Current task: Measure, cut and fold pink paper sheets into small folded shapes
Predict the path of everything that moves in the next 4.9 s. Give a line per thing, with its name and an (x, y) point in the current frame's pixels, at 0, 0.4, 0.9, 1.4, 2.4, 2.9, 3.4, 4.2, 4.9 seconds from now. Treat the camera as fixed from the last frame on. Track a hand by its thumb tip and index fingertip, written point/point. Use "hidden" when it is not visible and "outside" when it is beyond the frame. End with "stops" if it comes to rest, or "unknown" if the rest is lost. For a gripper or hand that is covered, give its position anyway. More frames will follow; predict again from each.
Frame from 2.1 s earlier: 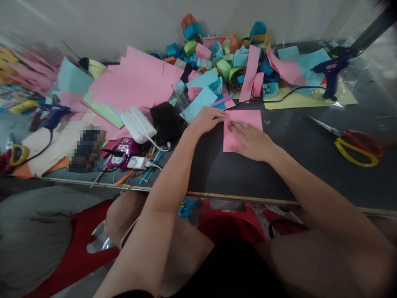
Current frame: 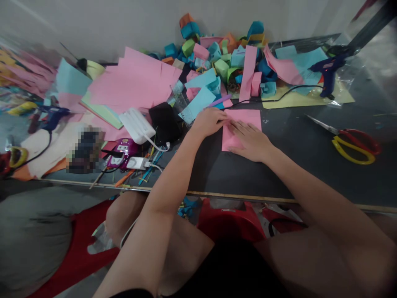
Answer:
left hand: (225, 120)/(230, 121) (225, 140)/(229, 119) (224, 148)/(228, 117) (228, 148)/(228, 117) (226, 151)/(229, 116) (226, 151)/(228, 116) (234, 150)/(229, 114) stops
right hand: (227, 147)/(227, 123) (228, 146)/(229, 123) (228, 146)/(228, 123) (227, 147)/(228, 123) (247, 146)/(253, 119) (262, 147)/(273, 121) (235, 136)/(233, 121) (235, 137)/(237, 120) (234, 137)/(236, 119)

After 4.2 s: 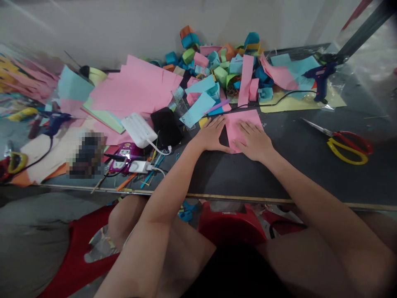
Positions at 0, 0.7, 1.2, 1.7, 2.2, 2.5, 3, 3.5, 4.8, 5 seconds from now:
pink paper sheet with slits: (244, 131) (244, 131) (242, 131) (242, 131) (244, 131) (245, 131) (247, 130) (244, 130) (251, 117) (250, 117)
left hand: (234, 153)/(229, 118) (233, 153)/(232, 120) (233, 154)/(231, 121) (232, 153)/(232, 120) (233, 152)/(230, 120) (233, 152)/(230, 120) (233, 152)/(232, 120) (236, 143)/(232, 119) (239, 133)/(241, 133) (240, 134)/(241, 133)
right hand: (234, 140)/(235, 124) (233, 140)/(235, 123) (237, 150)/(248, 120) (240, 147)/(257, 100) (243, 150)/(262, 108) (245, 149)/(270, 112) (263, 144)/(291, 109) (242, 152)/(237, 144) (247, 134)/(245, 127) (249, 135)/(248, 127)

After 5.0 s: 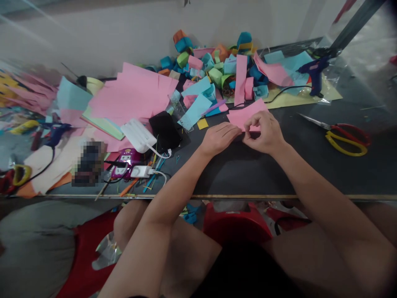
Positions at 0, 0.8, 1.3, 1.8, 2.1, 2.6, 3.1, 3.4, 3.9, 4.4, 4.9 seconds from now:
pink paper sheet with slits: (247, 116) (248, 112) (248, 118) (246, 125) (245, 123) (239, 117) (239, 110) (240, 107) (240, 115) (238, 113) (240, 118)
left hand: (238, 133)/(239, 132) (233, 126)/(231, 126) (237, 131)/(236, 129) (234, 127)/(232, 122) (232, 123)/(230, 121) (217, 118)/(224, 113) (216, 116)/(219, 109) (221, 118)/(225, 113) (229, 124)/(226, 108) (228, 126)/(232, 119) (232, 129)/(237, 124)
right hand: (248, 133)/(245, 126) (272, 120)/(279, 113) (244, 135)/(242, 118) (249, 125)/(252, 127) (249, 123)/(243, 121) (248, 128)/(237, 127) (254, 120)/(245, 122) (240, 128)/(235, 128) (255, 116)/(252, 116) (251, 119)/(249, 119) (249, 126)/(248, 123)

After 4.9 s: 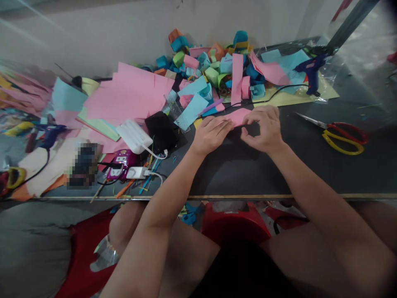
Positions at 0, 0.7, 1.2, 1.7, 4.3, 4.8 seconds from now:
pink paper sheet with slits: (236, 118) (232, 118) (235, 119) (236, 118) (240, 98) (236, 100)
right hand: (245, 125)/(245, 122) (241, 129)/(240, 126) (245, 128)/(244, 124) (255, 122)/(256, 120) (253, 105)/(254, 118) (248, 107)/(252, 118)

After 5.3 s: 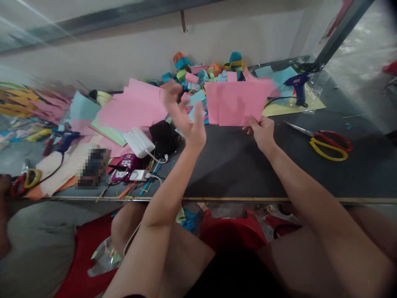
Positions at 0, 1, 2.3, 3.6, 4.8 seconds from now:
pink paper sheet with slits: (236, 103) (225, 115) (237, 128) (237, 116) (236, 123)
left hand: (211, 107)/(193, 95) (207, 118)/(208, 119) (222, 130)/(225, 124) (228, 136)/(234, 131) (223, 132)/(229, 129)
right hand: (246, 114)/(246, 122) (232, 127)/(236, 129) (234, 131)/(236, 126) (238, 133)/(235, 130) (249, 126)/(246, 124)

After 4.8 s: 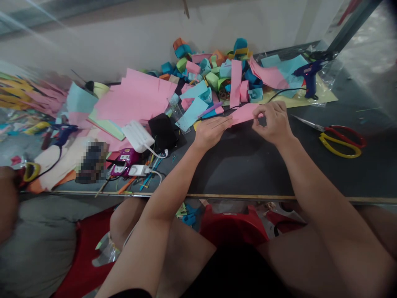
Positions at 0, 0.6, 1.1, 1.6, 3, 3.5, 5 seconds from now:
pink paper sheet with slits: (241, 115) (240, 111) (247, 105) (234, 110) (229, 106) (232, 115) (227, 113)
left hand: (226, 125)/(233, 122) (228, 127)/(235, 122) (221, 113)/(214, 97) (227, 114)/(222, 113) (224, 112)/(214, 109) (228, 117)/(221, 111) (224, 114)/(216, 110)
right hand: (254, 119)/(251, 116) (247, 120)/(252, 102) (258, 106)/(262, 119) (250, 111)/(249, 120) (254, 109)/(252, 105) (251, 109)/(249, 110) (239, 120)/(241, 123)

